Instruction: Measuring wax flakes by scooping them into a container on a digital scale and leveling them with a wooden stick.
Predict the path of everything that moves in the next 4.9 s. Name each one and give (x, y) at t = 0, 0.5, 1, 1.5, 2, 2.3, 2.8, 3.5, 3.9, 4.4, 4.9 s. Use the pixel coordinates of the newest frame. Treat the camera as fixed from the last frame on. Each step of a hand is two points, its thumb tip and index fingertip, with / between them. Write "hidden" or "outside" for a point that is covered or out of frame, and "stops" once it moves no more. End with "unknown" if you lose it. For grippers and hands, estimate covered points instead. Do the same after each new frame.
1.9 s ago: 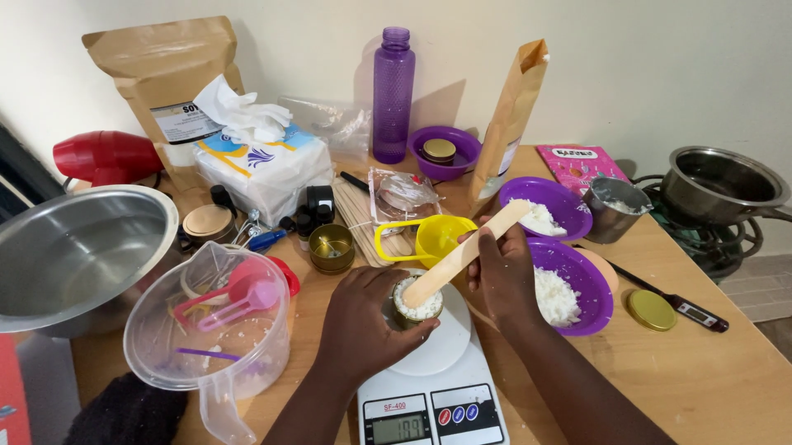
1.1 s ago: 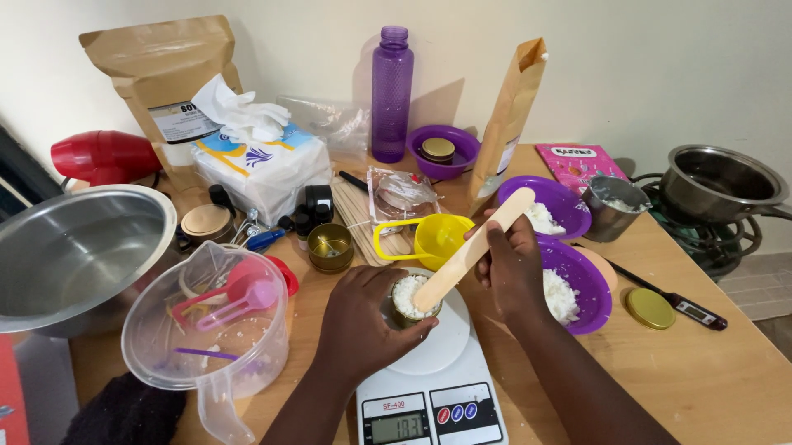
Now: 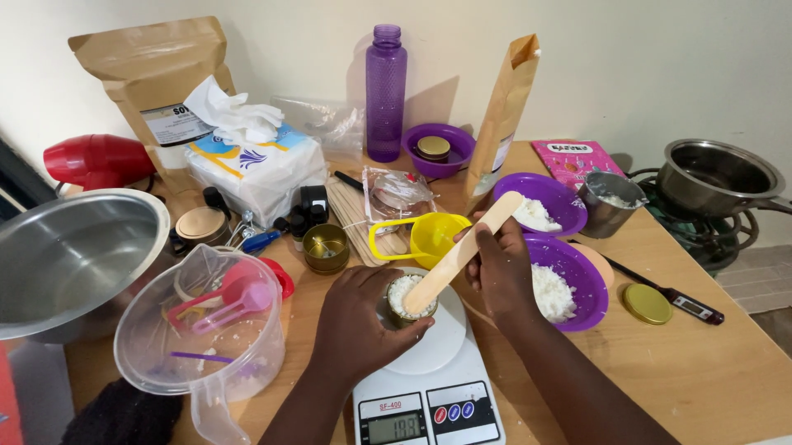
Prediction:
wide wooden stick: (463, 253) (471, 248) (480, 240) (481, 240) (474, 244) (477, 246) (474, 248) (470, 246) (470, 247) (483, 244) (489, 245)
right hand: (481, 226)/(475, 218) (493, 224)/(489, 216) (499, 217)/(494, 212) (500, 218)/(497, 214) (492, 219)/(489, 212) (496, 223)/(492, 216) (492, 221)/(489, 214) (486, 226)/(491, 215) (487, 232)/(493, 214) (500, 226)/(503, 213) (503, 225)/(507, 214)

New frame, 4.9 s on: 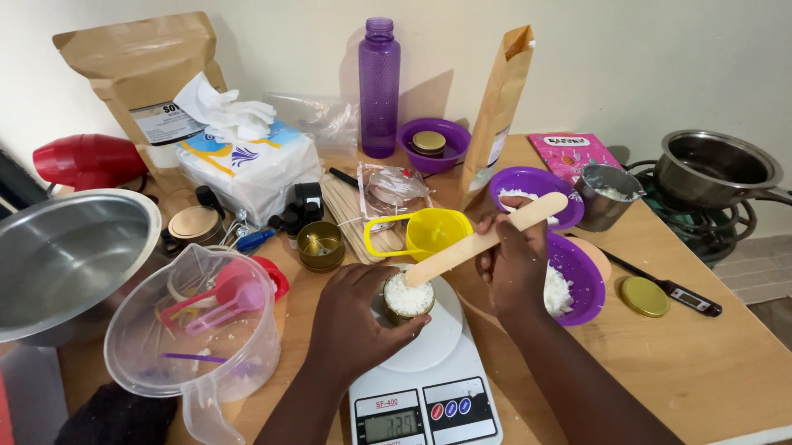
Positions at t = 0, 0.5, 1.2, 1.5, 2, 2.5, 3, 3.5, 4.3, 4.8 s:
wide wooden stick: (485, 240) (470, 243) (476, 243) (472, 243) (464, 246) (486, 238) (495, 237) (481, 236) (471, 243) (477, 243)
left hand: (426, 318)/(404, 269) (427, 318)/(402, 269) (426, 318)/(400, 269) (427, 318)/(402, 270) (427, 319)/(402, 270) (426, 319)/(402, 269) (426, 319)/(400, 273) (401, 295)/(381, 258) (430, 324)/(395, 256) (414, 307)/(394, 258)
right hand: (499, 220)/(503, 209) (484, 222)/(488, 214) (491, 225)/(497, 214) (486, 218)/(488, 212) (480, 221)/(482, 215) (502, 218)/(505, 210) (511, 213)/(509, 204) (503, 211)/(500, 208) (494, 217)/(485, 208) (502, 210)/(494, 206)

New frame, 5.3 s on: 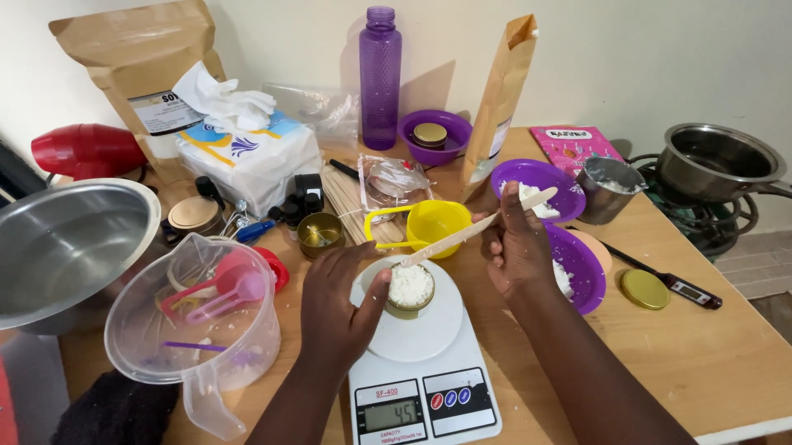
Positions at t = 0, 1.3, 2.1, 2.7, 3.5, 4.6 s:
left hand: (385, 273)/(380, 252) (344, 264)/(348, 295) (425, 316)/(392, 260) (422, 309)/(391, 257) (425, 314)/(393, 260) (425, 313)/(395, 263)
right hand: (513, 185)/(499, 212) (513, 197)/(495, 191) (514, 196)/(495, 192) stops

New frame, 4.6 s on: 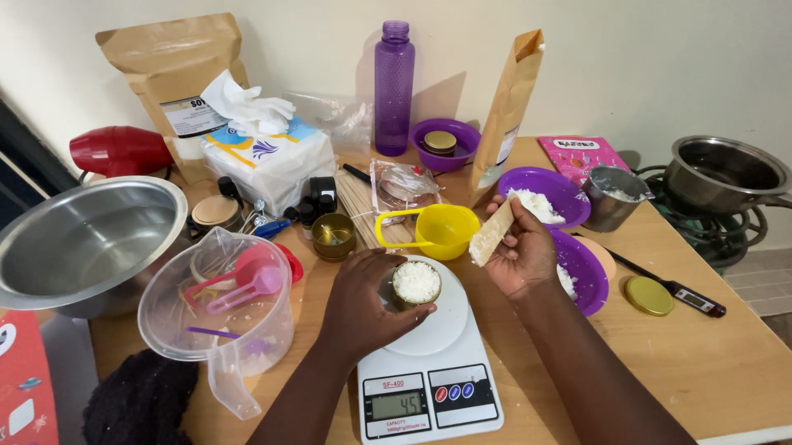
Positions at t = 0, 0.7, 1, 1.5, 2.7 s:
left hand: (432, 307)/(404, 260) (434, 306)/(405, 261) (435, 307)/(404, 261) (434, 308)/(404, 258) (400, 255)/(385, 221)

